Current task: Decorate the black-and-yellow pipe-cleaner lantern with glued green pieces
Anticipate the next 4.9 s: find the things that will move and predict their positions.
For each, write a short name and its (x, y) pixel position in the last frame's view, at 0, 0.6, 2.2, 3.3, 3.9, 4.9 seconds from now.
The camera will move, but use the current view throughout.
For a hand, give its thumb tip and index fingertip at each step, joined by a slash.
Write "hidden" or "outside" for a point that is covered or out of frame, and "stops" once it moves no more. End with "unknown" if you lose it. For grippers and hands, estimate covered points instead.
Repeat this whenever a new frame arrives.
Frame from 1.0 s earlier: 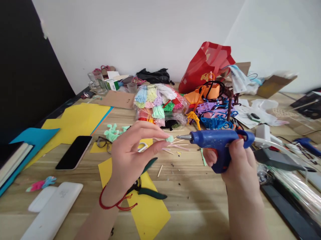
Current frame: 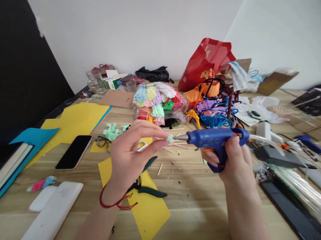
blue hot glue gun: (216, 143) (216, 141) (237, 161) (239, 151) (231, 148) (222, 150)
small mint-green pipe-cleaner piece: (170, 139) (169, 136) (166, 131) (167, 136) (167, 139) (169, 143)
left hand: (169, 140)/(171, 139) (167, 141)/(171, 136) (162, 136)/(165, 132) (169, 140)/(167, 137) (172, 143)/(165, 139) (176, 149)/(169, 145)
right hand: (232, 134)/(212, 143) (226, 133)/(217, 142) (213, 170)/(236, 154) (236, 161)/(238, 143) (254, 148)/(232, 149) (238, 144)/(223, 147)

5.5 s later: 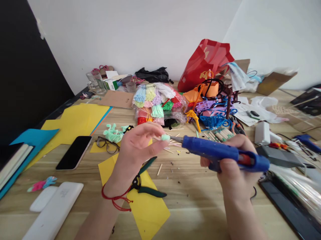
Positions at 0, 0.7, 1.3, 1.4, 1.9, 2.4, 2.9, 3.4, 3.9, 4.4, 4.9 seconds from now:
blue hot glue gun: (221, 153) (173, 161) (176, 162) stops
small mint-green pipe-cleaner piece: (165, 138) (98, 115) (105, 116) (105, 115) (144, 132) (154, 138) (154, 136) (159, 140) (161, 143) (162, 143) (163, 142)
black-and-yellow pipe-cleaner lantern: (128, 129) (128, 129) (128, 129) (128, 129) (141, 130) hidden (164, 126) (163, 131) (166, 131) (170, 131) (170, 131)
left hand: (171, 141)/(162, 139) (104, 117)/(94, 115) (110, 118)/(103, 116) (109, 118)/(103, 116) (143, 135)/(142, 133) (155, 140)/(154, 138) (156, 138)/(153, 136) (159, 144)/(159, 141) (159, 146)/(162, 145) (161, 145)/(163, 145) (163, 147)/(165, 144)
right hand: (216, 157)/(224, 153) (184, 167)/(174, 160) unknown

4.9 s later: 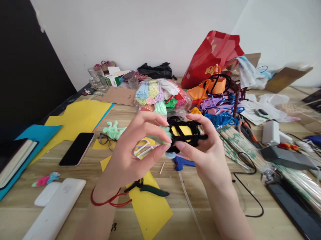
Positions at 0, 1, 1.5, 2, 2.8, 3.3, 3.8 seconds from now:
black-and-yellow pipe-cleaner lantern: (184, 133) (179, 135) (180, 135) (178, 134) (177, 136) (172, 136) (166, 132)
left hand: (167, 147)/(170, 144) (166, 149)/(167, 134) (165, 147)/(171, 134) (166, 144)/(172, 130) (168, 147)/(167, 129) (163, 143)/(160, 125) (159, 135)/(157, 123)
right hand: (172, 145)/(189, 119) (171, 148)/(188, 121) (171, 148)/(187, 120) (167, 149)/(181, 115) (168, 148)/(180, 123) (179, 140)/(180, 117) (259, 112)/(254, 123)

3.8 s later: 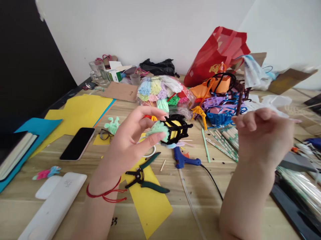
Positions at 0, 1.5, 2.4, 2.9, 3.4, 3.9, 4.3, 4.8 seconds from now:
black-and-yellow pipe-cleaner lantern: (173, 129) (186, 131) (181, 132) (182, 130) (184, 131) (184, 126) (183, 126) (185, 133)
left hand: (166, 132)/(164, 120) (177, 147)/(178, 119) (177, 145)/(176, 119) (177, 145)/(175, 117) (175, 139)/(175, 118) (169, 132)/(172, 113) (170, 134)/(169, 112) (168, 138)/(169, 116)
right hand: (269, 112)/(263, 123) (178, 143)/(186, 110) (177, 141)/(183, 115) (173, 143)/(183, 119) (175, 145)/(185, 120) (176, 139)/(189, 109) (189, 132)/(199, 109) (221, 134)/(213, 133)

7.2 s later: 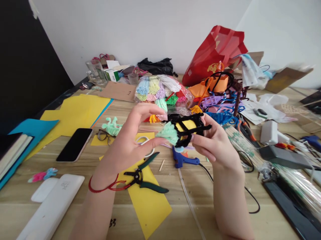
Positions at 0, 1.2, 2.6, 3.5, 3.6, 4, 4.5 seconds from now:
left hand: (167, 142)/(164, 117) (169, 137)/(168, 140) (172, 138)/(171, 138) (170, 138)/(162, 141) (171, 138)/(163, 141) (168, 140)/(170, 137) (169, 136)/(170, 139)
right hand: (184, 136)/(203, 129) (181, 144)/(202, 130) (183, 136)/(203, 124) (181, 138)/(201, 125) (183, 137)/(201, 124) (188, 132)/(200, 125) (187, 133)/(199, 124)

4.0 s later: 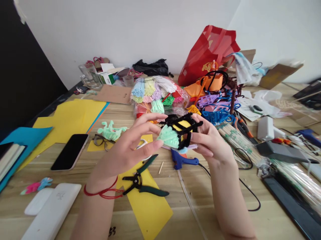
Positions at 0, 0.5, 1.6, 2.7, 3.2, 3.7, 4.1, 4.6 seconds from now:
black-and-yellow pipe-cleaner lantern: (180, 130) (179, 129) (176, 128) (174, 129) (174, 127) (172, 128) stops
left hand: (163, 144)/(166, 140) (165, 139)/(166, 142) (157, 129)/(170, 128) (160, 128)/(160, 137) (159, 125)/(160, 135) (165, 136)/(165, 136) (154, 125)/(160, 122) (152, 129)/(152, 127)
right hand: (184, 134)/(196, 126) (183, 135)/(195, 125) (183, 132)/(187, 129) (173, 134)/(191, 127) (171, 136)/(190, 127) (173, 134)/(189, 128) (174, 130)/(183, 130) (178, 131)/(185, 135)

